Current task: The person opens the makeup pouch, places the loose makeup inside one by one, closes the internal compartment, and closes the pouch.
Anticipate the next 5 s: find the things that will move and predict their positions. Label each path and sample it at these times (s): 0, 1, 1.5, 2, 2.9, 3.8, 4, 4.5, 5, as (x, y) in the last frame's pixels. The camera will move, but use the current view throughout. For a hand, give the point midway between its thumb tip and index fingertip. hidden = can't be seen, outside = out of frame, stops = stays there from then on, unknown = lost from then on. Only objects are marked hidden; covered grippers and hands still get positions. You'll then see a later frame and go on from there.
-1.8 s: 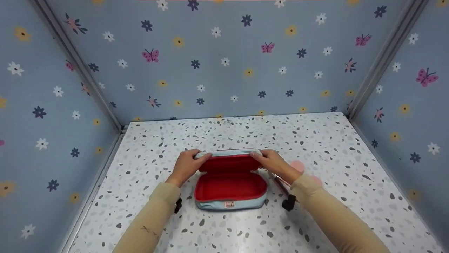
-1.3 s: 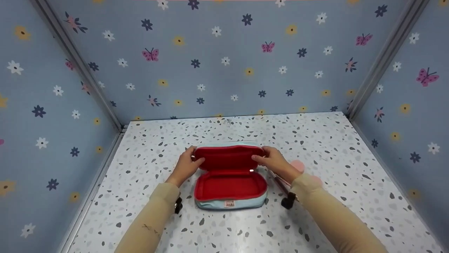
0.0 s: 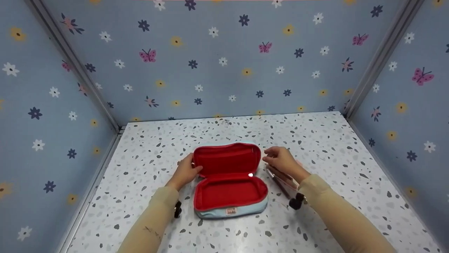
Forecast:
maroon makeup pencil with silver cap: (280, 186) (280, 186) (280, 186) (278, 183) (275, 182) (274, 170) (273, 168) (269, 162) (262, 156)
left hand: (196, 158) (197, 158) (196, 158) (197, 159) (196, 159) (194, 147) stops
right hand: (259, 152) (274, 160) (273, 175) (272, 183) (272, 186) (274, 174) (272, 170) (267, 163) (262, 156)

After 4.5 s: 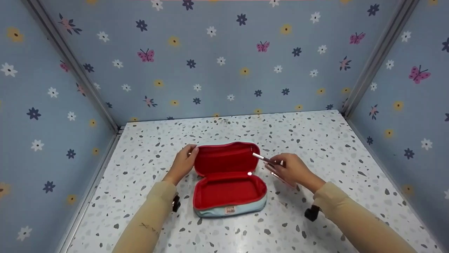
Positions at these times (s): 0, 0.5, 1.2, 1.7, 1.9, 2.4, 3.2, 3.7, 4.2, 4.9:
maroon makeup pencil with silver cap: (267, 161) (261, 154) (253, 150) (250, 147) (249, 147) (245, 148) (230, 156) (226, 159) (226, 160) (226, 165)
right hand: (266, 162) (260, 155) (253, 149) (249, 143) (249, 142) (243, 144) (233, 147) (229, 149) stops

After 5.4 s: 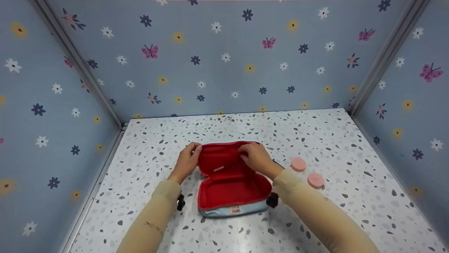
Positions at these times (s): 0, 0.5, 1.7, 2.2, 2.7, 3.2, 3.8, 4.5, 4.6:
right hand: (234, 150) (242, 147) (274, 157) (279, 165) (283, 172) (283, 175) (284, 178) (283, 174) (283, 173)

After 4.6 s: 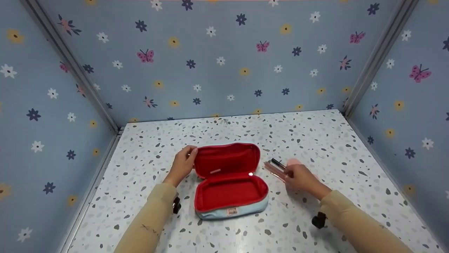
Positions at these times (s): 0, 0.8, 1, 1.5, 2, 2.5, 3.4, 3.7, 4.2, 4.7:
peach makeup pencil: (279, 172) (280, 165) (280, 163) (279, 157) (275, 153) (267, 152) (257, 151) (253, 150) (248, 149) (242, 149)
right hand: (279, 174) (279, 165) (279, 164) (279, 159) (275, 154) (268, 152) (257, 151) (253, 149) (248, 146) (242, 144)

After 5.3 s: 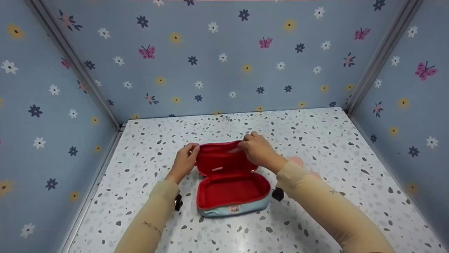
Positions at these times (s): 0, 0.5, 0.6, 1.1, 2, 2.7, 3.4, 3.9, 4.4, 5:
peach makeup pencil: (240, 149) (232, 153) (232, 153) (229, 161) (229, 164) stops
right hand: (235, 145) (229, 146) (229, 147) (228, 151) (229, 153) (241, 147) (259, 145) (267, 147) (273, 152) (277, 161)

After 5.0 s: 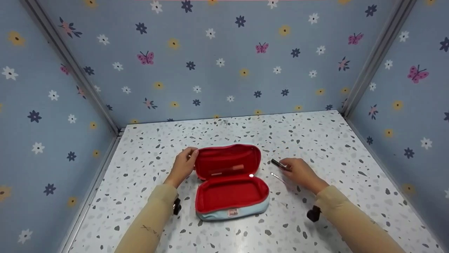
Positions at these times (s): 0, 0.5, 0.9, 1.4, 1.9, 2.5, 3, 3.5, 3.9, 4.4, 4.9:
makeup pencil with black cap: (282, 167) (281, 167) (281, 171) (281, 173) (281, 166) (279, 155) (274, 152) (267, 154) (259, 153) (247, 151) (238, 150)
right hand: (275, 164) (275, 170) (276, 170) (278, 174) (278, 166) (276, 156) (271, 152) (264, 152) (255, 152) (244, 149) (235, 148)

